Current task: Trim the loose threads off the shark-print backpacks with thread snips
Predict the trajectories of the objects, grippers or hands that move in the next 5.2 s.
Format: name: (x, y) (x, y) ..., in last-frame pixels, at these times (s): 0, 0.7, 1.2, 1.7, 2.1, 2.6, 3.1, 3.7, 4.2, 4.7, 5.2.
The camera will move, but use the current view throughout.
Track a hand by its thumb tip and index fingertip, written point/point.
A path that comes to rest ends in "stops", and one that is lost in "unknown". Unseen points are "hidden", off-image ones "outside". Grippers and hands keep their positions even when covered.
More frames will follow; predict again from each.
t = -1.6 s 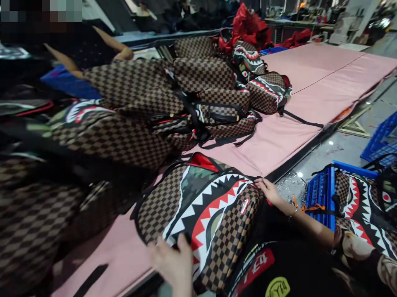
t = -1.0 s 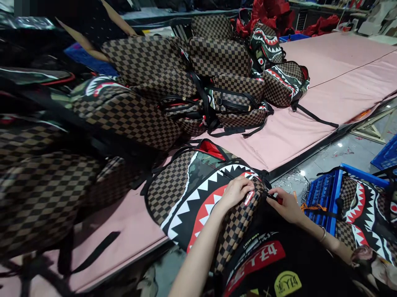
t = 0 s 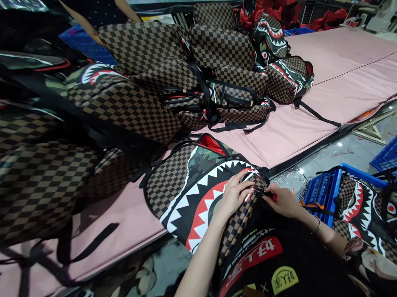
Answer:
red-handled thread snips: (269, 195) (281, 215) (266, 218) (257, 210) (271, 179) (257, 183) (252, 190) (251, 192) (264, 174) (257, 174) (256, 175)
left hand: (251, 189)/(255, 184) (231, 194)/(231, 180) (241, 207)/(244, 202) (234, 208)/(237, 205) (211, 206)/(193, 193) (223, 213)/(222, 205) (223, 214)/(224, 207) (224, 214)/(225, 206) (242, 193)/(244, 192) (246, 189)/(248, 191) (246, 188)/(248, 192)
right hand: (265, 197)/(266, 194) (266, 195)/(263, 205) (258, 208)/(258, 219) (252, 204)/(253, 215) (269, 181)/(265, 178) (260, 182)/(257, 184) (255, 188)/(253, 188) (254, 189)/(250, 193) (263, 178)/(261, 178) (259, 180)/(258, 181) (258, 180)/(257, 181)

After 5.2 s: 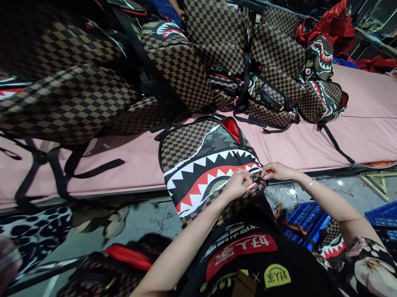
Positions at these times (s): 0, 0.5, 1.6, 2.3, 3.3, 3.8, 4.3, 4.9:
checkered shark-print backpack: (210, 169) (210, 170) (206, 173) (210, 172) (204, 170) (219, 170) (238, 151) (232, 154)
red-handled thread snips: (264, 173) (254, 175) (258, 165) (226, 133) (262, 168) (242, 177) (206, 193) (231, 190)
left hand: (250, 181)/(250, 185) (244, 174)/(244, 178) (220, 187)/(224, 188) (216, 132)/(217, 133) (138, 181)/(151, 188) (195, 191)/(176, 184) (198, 187)/(203, 184) (188, 184)/(191, 177)
right hand: (264, 178)/(262, 179) (257, 183)/(255, 184) (256, 169)/(255, 166) (227, 134)/(226, 133) (257, 154)/(258, 155) unknown

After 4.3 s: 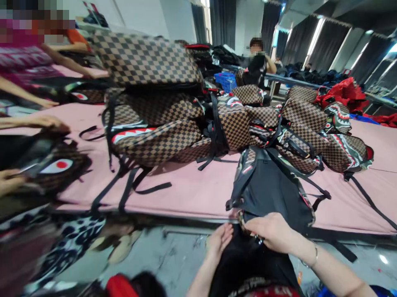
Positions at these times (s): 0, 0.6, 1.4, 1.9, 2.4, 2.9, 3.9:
red-handled thread snips: (249, 229) (265, 232) (246, 223) (243, 225) (247, 225) (250, 218) (247, 214)
left hand: (229, 222)/(233, 220) (226, 217)/(226, 210) (234, 228)/(234, 229) (227, 227)/(228, 232) (228, 228)/(230, 234) (228, 230)/(229, 231) (232, 226)/(232, 221)
right hand: (260, 232)/(242, 231) (259, 236)/(258, 227) (251, 224)/(249, 225) (246, 223)/(248, 227) (251, 226)/(252, 227) (252, 218)/(251, 220) (247, 216)/(245, 214)

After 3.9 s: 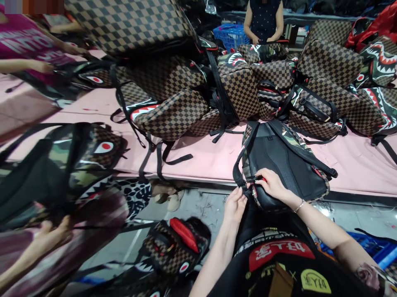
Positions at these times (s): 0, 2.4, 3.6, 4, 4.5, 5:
red-handled thread snips: (257, 178) (260, 182) (270, 196) (269, 196) (277, 188) (275, 190)
left hand: (244, 188)/(244, 183) (185, 206)/(190, 209) (253, 198)/(255, 205) (256, 200)/(258, 206) (256, 200)/(259, 204) (264, 202)/(262, 195)
right hand: (257, 180)/(256, 178) (256, 185)/(258, 179) (264, 196)/(263, 198) (263, 197)/(262, 197) (270, 189)/(269, 186) (263, 183)/(266, 184)

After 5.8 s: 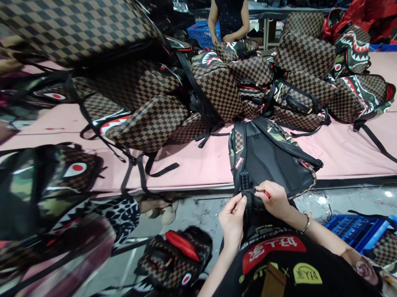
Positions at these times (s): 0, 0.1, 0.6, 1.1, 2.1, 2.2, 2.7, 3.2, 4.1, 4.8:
checkered shark-print backpack: (270, 160) (271, 160) (268, 163) (265, 162) (245, 169) stops
red-handled thread snips: (261, 193) (261, 191) (322, 160) (317, 167) (277, 196) (275, 197) (269, 192) (268, 191) (268, 201) (275, 187)
left hand: (245, 199)/(243, 194) (246, 198)/(244, 193) (261, 208)/(261, 196) (249, 202)/(259, 188) (261, 195)/(263, 195) (258, 193)/(260, 195) (255, 192)/(257, 195) (253, 192)/(255, 198) (256, 185)/(252, 194) (251, 183)/(248, 186)
right hand: (257, 192)/(256, 193) (257, 193)/(255, 192) (314, 160)/(316, 156) (312, 169)/(311, 164) (262, 207)/(267, 200) (262, 207)/(266, 200) (273, 194)/(274, 192) (271, 193)/(272, 192) (266, 204)/(268, 207) (272, 188)/(270, 185)

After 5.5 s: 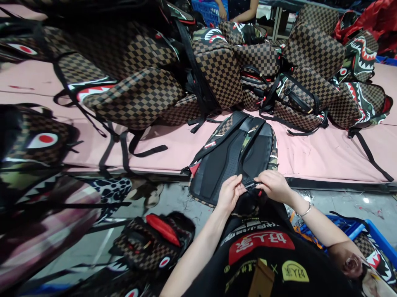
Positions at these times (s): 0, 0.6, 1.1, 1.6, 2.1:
red-handled thread snips: (254, 185) (266, 181) (268, 181) (270, 182) (263, 173)
left hand: (243, 176)/(239, 180) (243, 175)/(238, 180) (247, 176)/(242, 184) (247, 177)/(241, 185) (255, 186)/(252, 194)
right hand: (256, 186)/(255, 183) (261, 182)/(260, 181) (263, 187)/(262, 187) (263, 188)/(264, 187) (253, 164)/(260, 167)

